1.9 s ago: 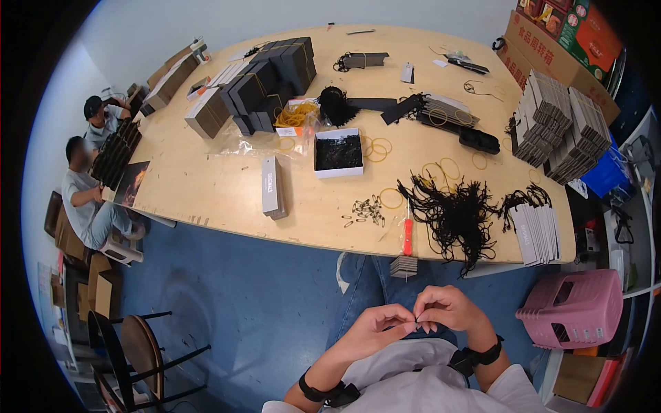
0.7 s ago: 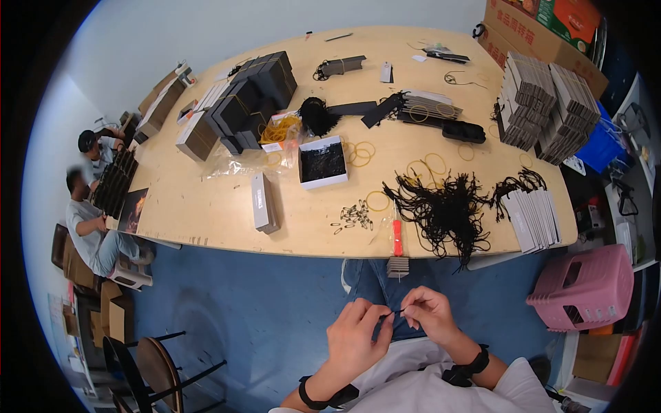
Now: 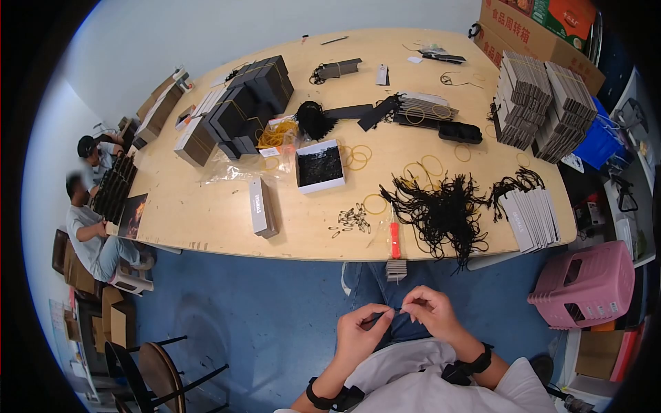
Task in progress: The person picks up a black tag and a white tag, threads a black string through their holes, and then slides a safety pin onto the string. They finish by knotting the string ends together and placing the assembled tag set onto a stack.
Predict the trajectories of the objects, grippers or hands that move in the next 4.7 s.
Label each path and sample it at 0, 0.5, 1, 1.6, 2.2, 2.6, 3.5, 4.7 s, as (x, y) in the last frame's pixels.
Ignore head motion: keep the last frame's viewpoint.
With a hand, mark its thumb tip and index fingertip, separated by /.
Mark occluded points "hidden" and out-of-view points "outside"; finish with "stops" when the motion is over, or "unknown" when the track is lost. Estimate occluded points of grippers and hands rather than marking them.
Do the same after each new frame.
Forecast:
left hand: (390, 313)/(391, 310) (396, 314)/(402, 305) (399, 312)/(408, 303) (400, 316)/(406, 306) (396, 314)/(399, 313) (391, 307)/(394, 301) (395, 317)/(400, 317) (389, 314)/(390, 310)

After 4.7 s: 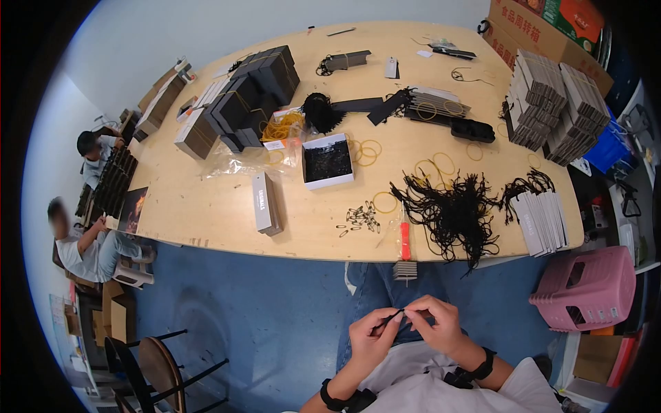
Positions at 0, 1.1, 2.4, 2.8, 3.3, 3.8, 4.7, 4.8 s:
black string: (398, 313) (402, 312) (394, 316) (401, 319) (409, 319) (408, 326) (438, 284) (438, 282)
left hand: (398, 318)/(399, 314) (400, 315)/(402, 311) (401, 317)/(403, 315) (405, 321)/(408, 316) (405, 323)/(410, 319) (404, 322)/(397, 316) (400, 292)/(401, 285) (401, 289)/(402, 280)
right hand: (406, 314)/(407, 310) (410, 313)/(413, 309) (421, 316)/(419, 313) (422, 317)/(421, 315) (420, 322)/(420, 313) (417, 329)/(420, 322) (468, 282)/(470, 279) (469, 280)/(471, 278)

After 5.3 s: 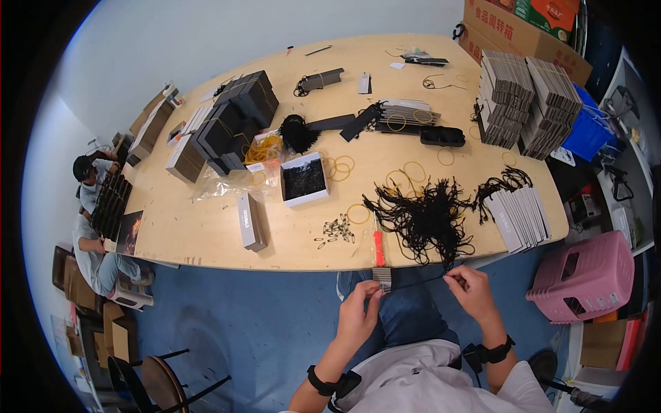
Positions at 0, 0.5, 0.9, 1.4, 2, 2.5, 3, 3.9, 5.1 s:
black string: (416, 283) (410, 284) (404, 298) (399, 307) (399, 322) (383, 320) (377, 311) (380, 322) (366, 313)
black and white tag pair: hidden (388, 291) (391, 301) (387, 315) (385, 330) (384, 343) (407, 324) (410, 318) (415, 319)
left hand: (378, 292)/(376, 285) (372, 291)/(376, 280) (380, 302)/(379, 299) (376, 304)/(375, 303) (395, 331)/(394, 327) (379, 319)/(380, 310) (362, 312)/(357, 295) (362, 322)/(350, 293) (335, 304)/(331, 292)
right hand: (447, 278)/(449, 277) (431, 286)/(436, 284) (422, 289)/(418, 287) (418, 301)/(414, 297) (398, 324)/(400, 313) (384, 355)/(370, 336) (397, 338)/(395, 315) (416, 320)/(409, 304) (417, 328)/(411, 311)

